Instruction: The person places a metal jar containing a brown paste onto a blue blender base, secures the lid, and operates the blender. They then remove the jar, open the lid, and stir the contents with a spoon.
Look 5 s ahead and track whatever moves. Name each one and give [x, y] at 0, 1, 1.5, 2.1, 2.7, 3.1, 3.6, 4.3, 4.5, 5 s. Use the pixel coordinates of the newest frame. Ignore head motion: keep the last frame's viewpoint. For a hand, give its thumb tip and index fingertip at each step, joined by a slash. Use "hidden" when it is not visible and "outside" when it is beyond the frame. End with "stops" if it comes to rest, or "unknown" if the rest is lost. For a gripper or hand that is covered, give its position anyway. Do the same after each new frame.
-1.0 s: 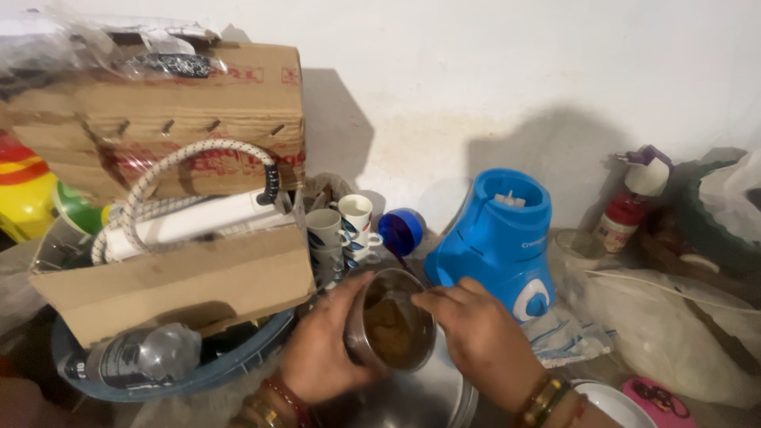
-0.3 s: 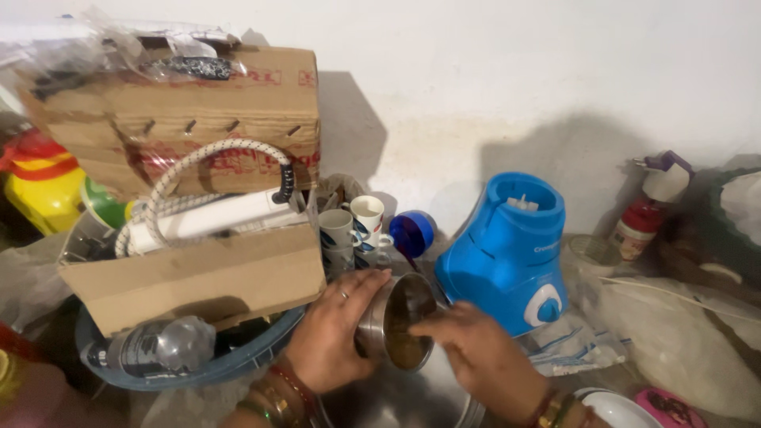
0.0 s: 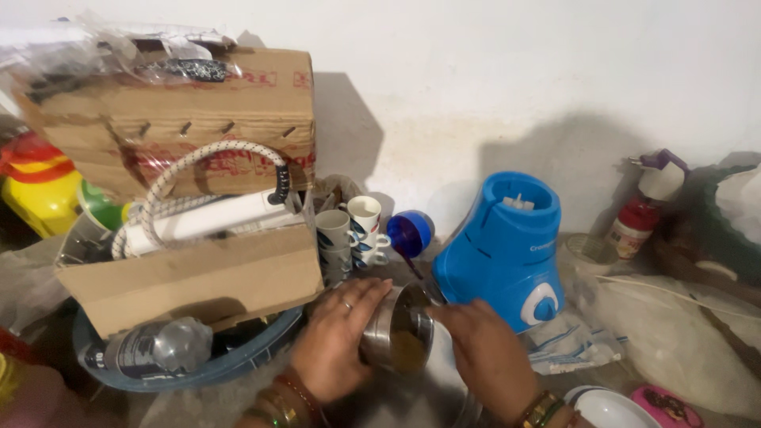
steel blender jar with black base: [388, 327] [387, 302] [387, 303] [393, 320] [397, 314] [400, 308] stops
left hand: [377, 363]/[385, 282] [376, 332]/[406, 282] [378, 343]/[405, 284] [381, 352]/[408, 301] [375, 341]/[413, 298] [380, 330]/[420, 299] [385, 326]/[424, 296] [388, 319]/[428, 295] stops
right hand: [458, 333]/[430, 306] [461, 341]/[439, 323] [464, 356]/[437, 325] [439, 354]/[443, 341] [453, 367]/[431, 339] [447, 360]/[439, 341] [449, 365]/[442, 351] stops

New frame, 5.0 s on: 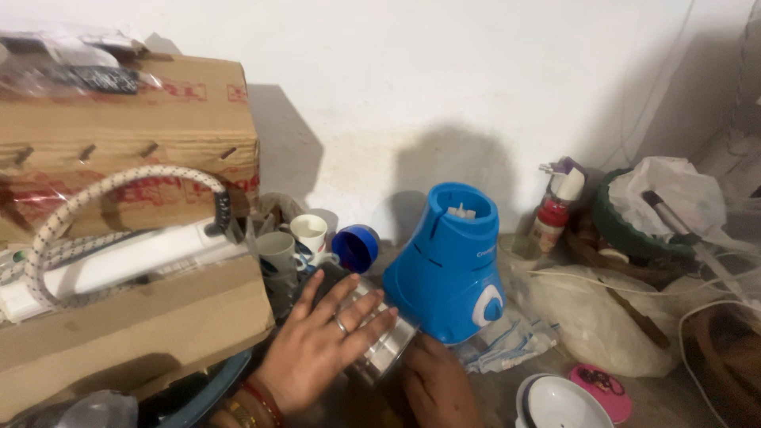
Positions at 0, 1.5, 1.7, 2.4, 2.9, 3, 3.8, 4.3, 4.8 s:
steel blender jar with black base: [364, 326] [372, 331] [374, 330] [376, 329] [367, 322] [366, 324] [356, 312] [367, 307] [368, 306]
left hand: [347, 340]/[389, 310] [358, 345]/[397, 317] [360, 346]/[400, 319] [355, 344]/[405, 317] [354, 343]/[397, 321] [353, 344]/[398, 321] [340, 330]/[387, 298] [357, 330]/[403, 309] [356, 337]/[406, 315]
right hand: [409, 374]/[401, 362] [420, 382]/[410, 368] [422, 383]/[412, 368] [423, 377]/[416, 360] [416, 370]/[400, 337] [405, 366]/[390, 337] [417, 356]/[407, 345] [424, 347]/[406, 335] [420, 349]/[401, 328]

